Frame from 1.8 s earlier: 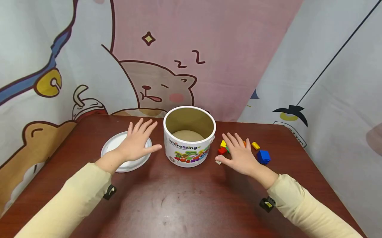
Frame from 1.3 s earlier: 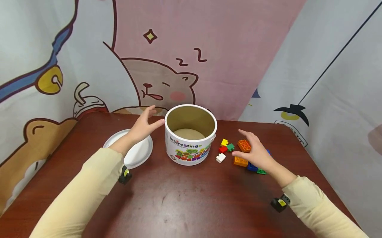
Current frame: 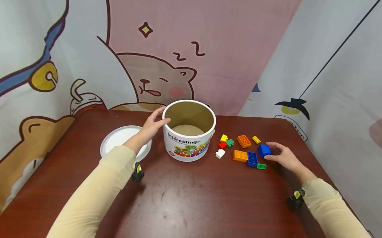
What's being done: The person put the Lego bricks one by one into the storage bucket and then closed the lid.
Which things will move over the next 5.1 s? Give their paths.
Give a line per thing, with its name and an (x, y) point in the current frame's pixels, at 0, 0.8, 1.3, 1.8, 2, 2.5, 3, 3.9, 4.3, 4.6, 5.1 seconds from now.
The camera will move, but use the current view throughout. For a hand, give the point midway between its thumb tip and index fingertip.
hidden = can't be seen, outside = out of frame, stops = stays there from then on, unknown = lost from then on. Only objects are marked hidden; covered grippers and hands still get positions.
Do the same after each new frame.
blue square Lego brick: (264, 151) (265, 143) (256, 133) (238, 120) (228, 114) (200, 110) (198, 118) (196, 129) stops
right hand: (270, 150) (269, 142) (261, 132) (242, 118) (232, 113) (203, 109) (199, 110) (258, 137) (262, 147) (258, 153) (256, 157)

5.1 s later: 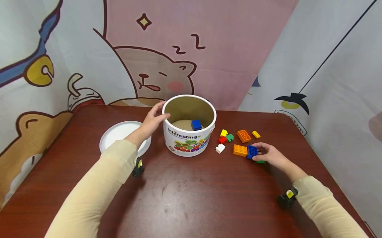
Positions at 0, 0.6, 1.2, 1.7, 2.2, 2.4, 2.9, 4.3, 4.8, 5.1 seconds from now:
blue rectangular Lego brick: (252, 153) (253, 143) (248, 122) (232, 108) (207, 105) (198, 108) (182, 125) stops
right hand: (256, 152) (257, 142) (252, 121) (236, 107) (210, 103) (202, 106) (199, 107) (265, 154) (265, 162) (265, 159)

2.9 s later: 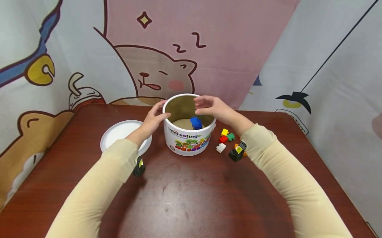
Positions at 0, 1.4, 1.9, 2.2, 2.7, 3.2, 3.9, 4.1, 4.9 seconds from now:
small green Lego brick: (262, 160) (262, 160) (261, 161) (262, 159) (256, 145) (245, 127) (219, 107) (210, 106) hidden
right hand: (199, 106) (266, 154) (266, 161) (266, 159) (261, 146) (251, 128) (224, 108) (215, 107) (212, 101)

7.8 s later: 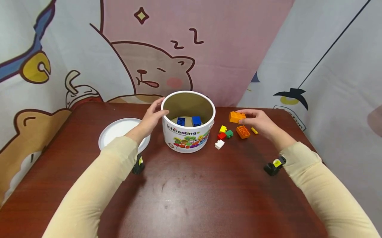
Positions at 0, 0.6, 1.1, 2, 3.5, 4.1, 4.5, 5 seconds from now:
orange Lego brick: (237, 117) (215, 104) (195, 107) hidden hidden hidden hidden hidden
small yellow Lego brick: (254, 130) (254, 130) (254, 130) (254, 130) (256, 126) (248, 117) (243, 109) (228, 99)
right hand: (242, 117) (219, 104) (200, 105) (254, 112) (260, 127) (254, 117) (249, 110) (234, 100)

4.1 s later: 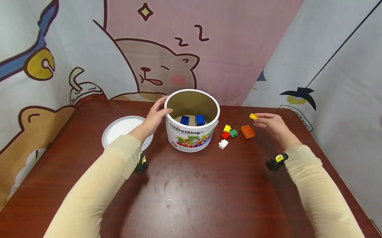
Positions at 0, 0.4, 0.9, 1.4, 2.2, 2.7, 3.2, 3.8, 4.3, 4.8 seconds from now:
small yellow Lego brick: (254, 117) (249, 109) (234, 99) (209, 98) hidden hidden hidden hidden hidden hidden
orange Lego brick: (248, 132) (248, 132) (248, 132) (248, 132) (248, 132) (248, 132) (247, 131) (247, 130) (243, 125) (242, 119)
right hand: (260, 117) (255, 110) (239, 99) (215, 97) (219, 98) (252, 118) (253, 130) (253, 131) (249, 126) (248, 118)

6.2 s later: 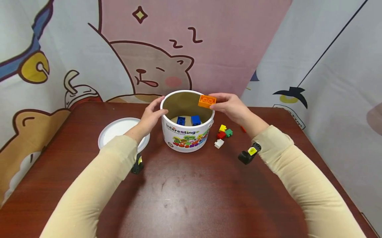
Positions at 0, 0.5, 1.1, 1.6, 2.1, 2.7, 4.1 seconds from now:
orange Lego brick: (207, 102) (183, 119) stops
small red Lego brick: (243, 130) (243, 130) (243, 130) (243, 130) (243, 127) (244, 124) (219, 98)
right hand: (214, 102) (207, 99) (238, 103) (251, 122) (249, 127) (248, 124) (224, 99)

